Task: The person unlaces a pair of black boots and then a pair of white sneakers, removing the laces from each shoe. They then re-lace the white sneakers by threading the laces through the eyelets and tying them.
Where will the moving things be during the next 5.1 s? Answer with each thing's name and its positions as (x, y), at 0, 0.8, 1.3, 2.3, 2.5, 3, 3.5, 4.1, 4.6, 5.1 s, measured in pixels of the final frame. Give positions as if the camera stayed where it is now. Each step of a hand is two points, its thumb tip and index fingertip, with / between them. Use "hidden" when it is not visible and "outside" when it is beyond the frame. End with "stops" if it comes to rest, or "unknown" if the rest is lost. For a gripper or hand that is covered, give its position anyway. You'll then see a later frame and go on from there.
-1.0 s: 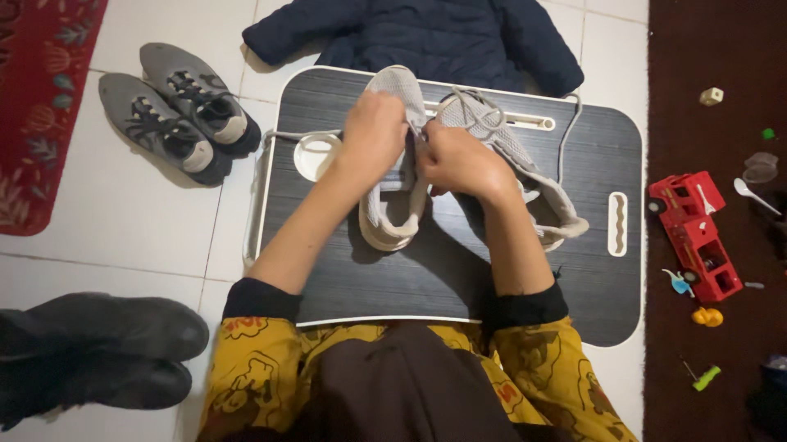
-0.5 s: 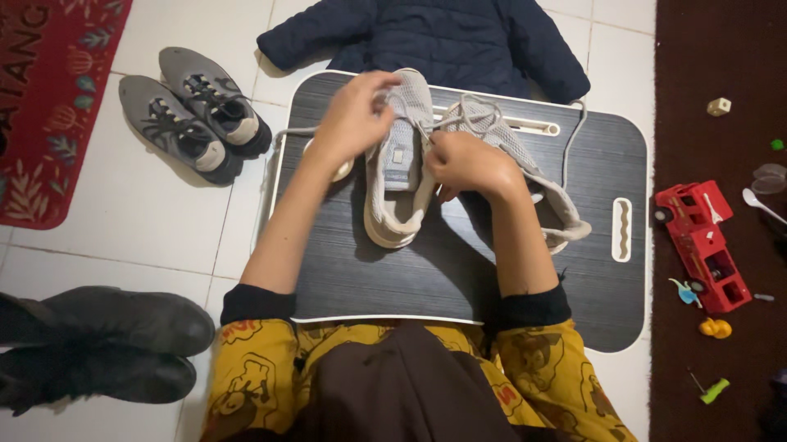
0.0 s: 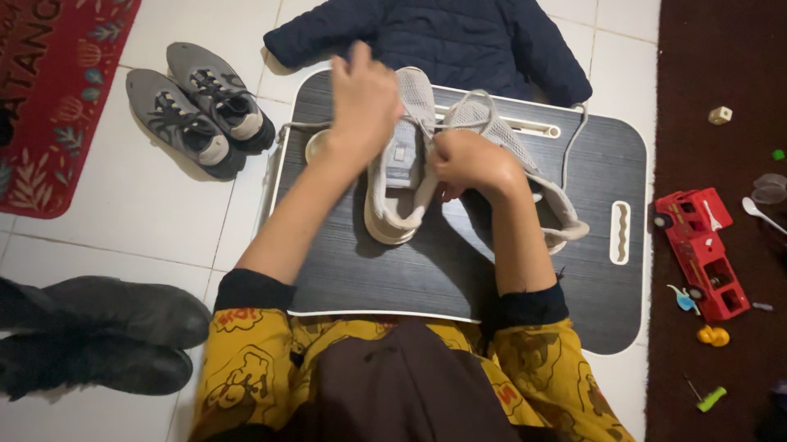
light gray shoelace: (403, 118) (401, 94) (419, 117) (351, 87) (325, 71) (369, 84) (330, 75) (344, 95) (312, 85) (317, 96)
left hand: (391, 95)/(382, 87) (386, 85)/(380, 80) (414, 120)/(413, 106) (414, 120)/(412, 111) (392, 99)/(389, 89) (365, 94)/(367, 74) (374, 115)/(365, 104) (347, 109)/(340, 88) (296, 85)/(291, 79) (378, 117)/(379, 94)
right hand: (436, 161)/(440, 172) (444, 163)/(440, 175) (442, 159)/(444, 174) (442, 157)/(440, 171) (440, 156)/(439, 171) (441, 153)/(441, 171) (430, 138)/(418, 114) (436, 137)/(420, 118) stops

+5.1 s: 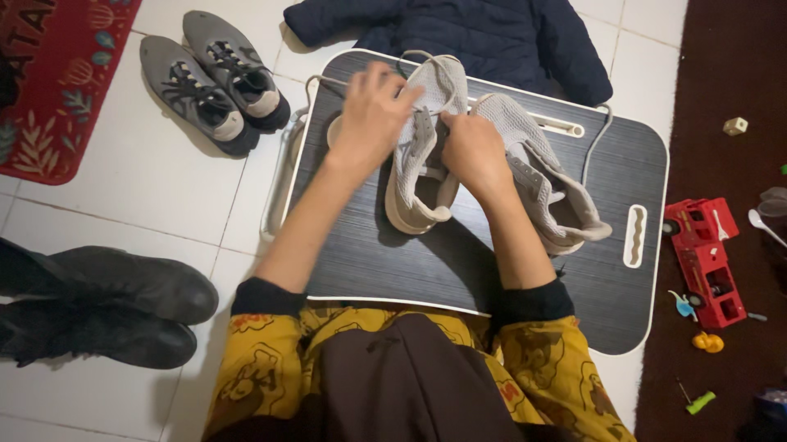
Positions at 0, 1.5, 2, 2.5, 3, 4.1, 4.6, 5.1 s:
white mesh sneaker: (425, 146) (425, 136) (425, 136) (425, 136) (425, 136) (448, 151) stops
white mesh sneaker: (536, 173) (536, 173) (536, 173) (536, 173) (536, 173) (594, 179) (605, 195) (605, 195)
light gray shoelace: (344, 83) (432, 112) (344, 98) (341, 139) (377, 190) (413, 157) stops
light gray shoelace: (587, 160) (587, 160) (587, 160) (587, 160) (587, 160) (587, 160) (587, 160) (582, 223)
left hand: (404, 110)/(407, 87) (422, 108)/(418, 98) (285, 169)/(292, 145) (337, 208)/(342, 194) (380, 227)/(386, 194) (424, 162)/(445, 118) (462, 157)/(480, 110) (611, 139)/(646, 107)
right hand: (455, 139)/(443, 118) (450, 100)/(445, 106) outside (396, 1)/outside (385, 48)/(380, 29) (576, 196)/(576, 159) (588, 130)/(594, 147) (608, 139)/(609, 140)

